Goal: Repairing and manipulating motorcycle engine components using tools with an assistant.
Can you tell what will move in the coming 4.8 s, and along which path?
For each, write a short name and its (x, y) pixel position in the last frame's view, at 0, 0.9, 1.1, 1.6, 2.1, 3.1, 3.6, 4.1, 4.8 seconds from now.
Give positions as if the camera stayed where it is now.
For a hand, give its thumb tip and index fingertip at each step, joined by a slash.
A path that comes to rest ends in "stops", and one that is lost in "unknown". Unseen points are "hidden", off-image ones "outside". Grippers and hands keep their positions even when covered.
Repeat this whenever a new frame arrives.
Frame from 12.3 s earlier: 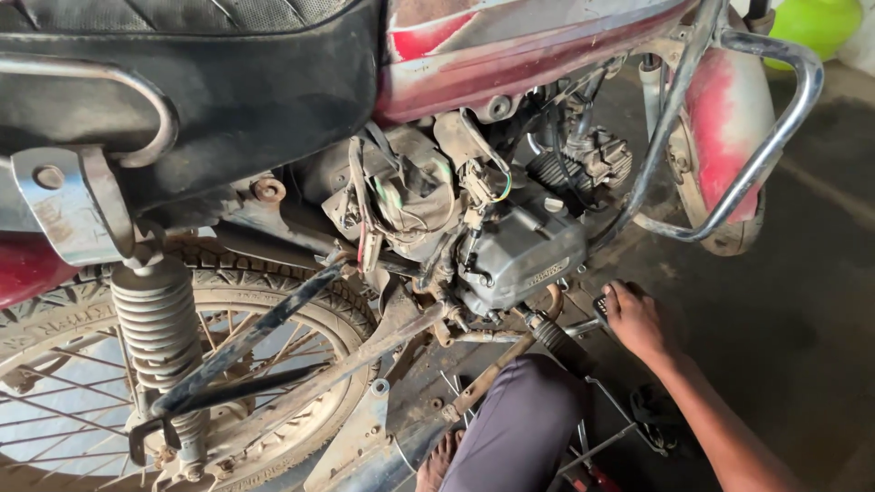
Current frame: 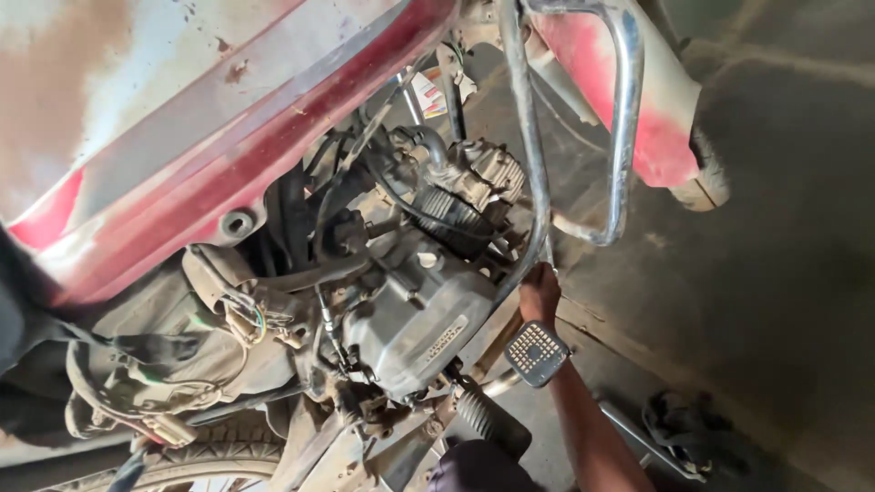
rusty exhaust pipe with muffler: (440, 414) (418, 414) (423, 417) (434, 414) (435, 420) (438, 414) (390, 439) stops
black V-shaped footrest bracket: (130, 469) outside outside outside outside outside outside outside outside
right hand: (537, 263)/(532, 268) (509, 262)/(507, 279) (511, 265)/(513, 280) (521, 266)/(514, 287) (523, 273)/(519, 286) (529, 268)/(526, 280) outside (312, 491)/outside (309, 476)/(292, 475)

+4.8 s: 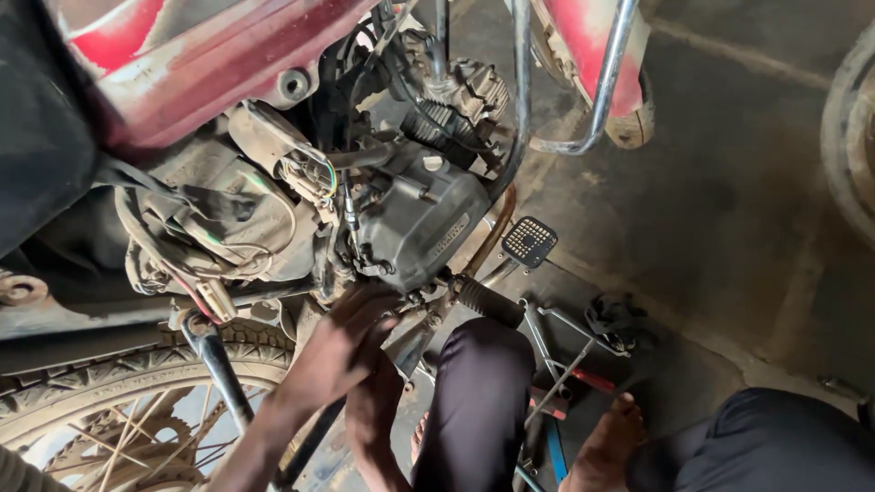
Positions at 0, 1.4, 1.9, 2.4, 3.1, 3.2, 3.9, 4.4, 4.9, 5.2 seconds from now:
rusty exhaust pipe with muffler: (432, 318) (432, 318) (432, 318) (432, 318) (432, 318) (432, 318) (464, 250) (439, 258) (434, 260) (426, 262)
black V-shaped footrest bracket: (301, 451) (240, 412) (247, 408) (242, 386) hidden hidden hidden hidden hidden hidden
left hand: (382, 339)/(399, 302) (370, 328)/(345, 281) (382, 319)/(345, 288) (390, 315)/(355, 289) (436, 317)/(417, 262) (505, 318)/(498, 253) (552, 189)/(510, 182) (520, 194)/(484, 169) (522, 187)/(486, 162) (509, 190)/(472, 170)
right hand: (372, 344)/(349, 353) (330, 356)/(337, 352) unknown

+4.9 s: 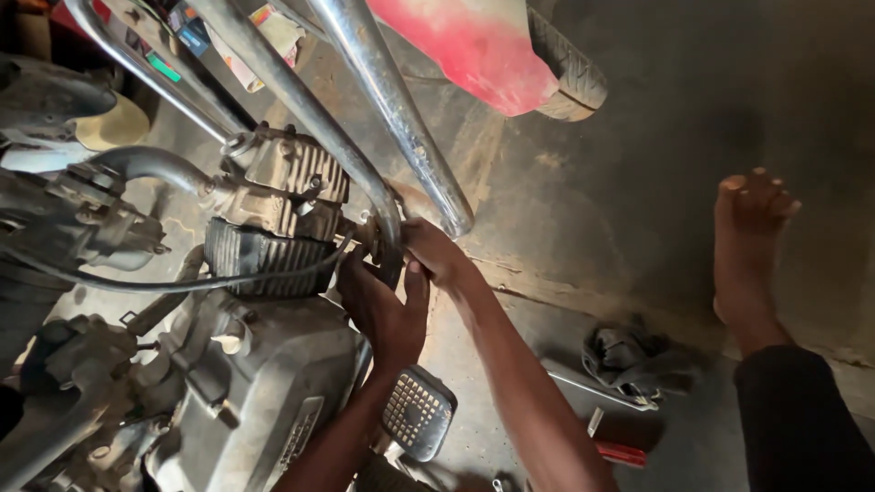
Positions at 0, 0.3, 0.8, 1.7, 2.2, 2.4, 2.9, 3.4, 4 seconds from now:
left hand: (417, 265)/(355, 245) (405, 270)/(347, 257) (408, 271)/(345, 257) (411, 264)/(336, 254) (415, 263)/(337, 260) (415, 263)/(340, 253) (413, 262)/(338, 262) (413, 264)/(341, 259) (414, 267)/(338, 250)
right hand: (394, 237)/(384, 242) (372, 232)/(359, 228) (385, 250)/(373, 249) (383, 230)/(363, 224) (377, 228)/(366, 224) (383, 224)/(369, 219) (371, 226)/(363, 222) (365, 229)/(360, 223) (366, 228)/(357, 202)

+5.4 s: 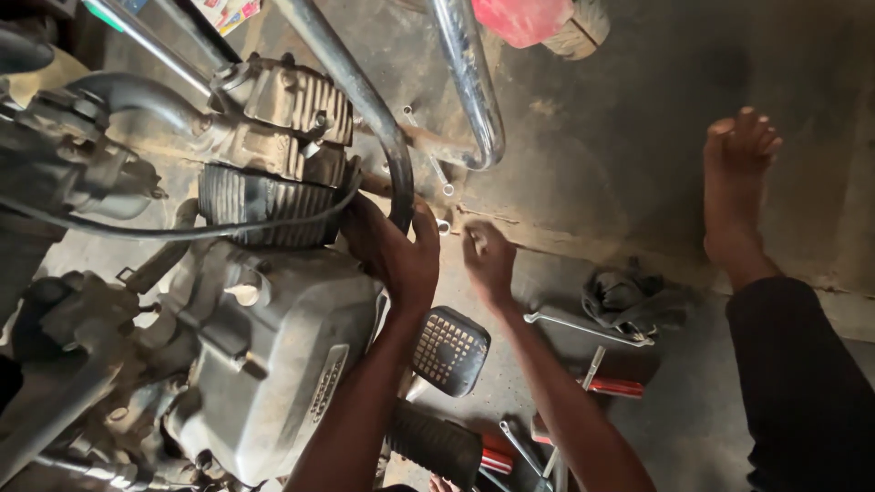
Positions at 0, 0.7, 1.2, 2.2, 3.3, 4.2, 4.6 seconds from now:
right hand: (466, 234)/(470, 226) (382, 177)/(375, 152) (365, 173)/(355, 135) (366, 173)/(362, 155) (367, 172)/(360, 147) (377, 174)/(369, 158) (375, 182)/(361, 166)

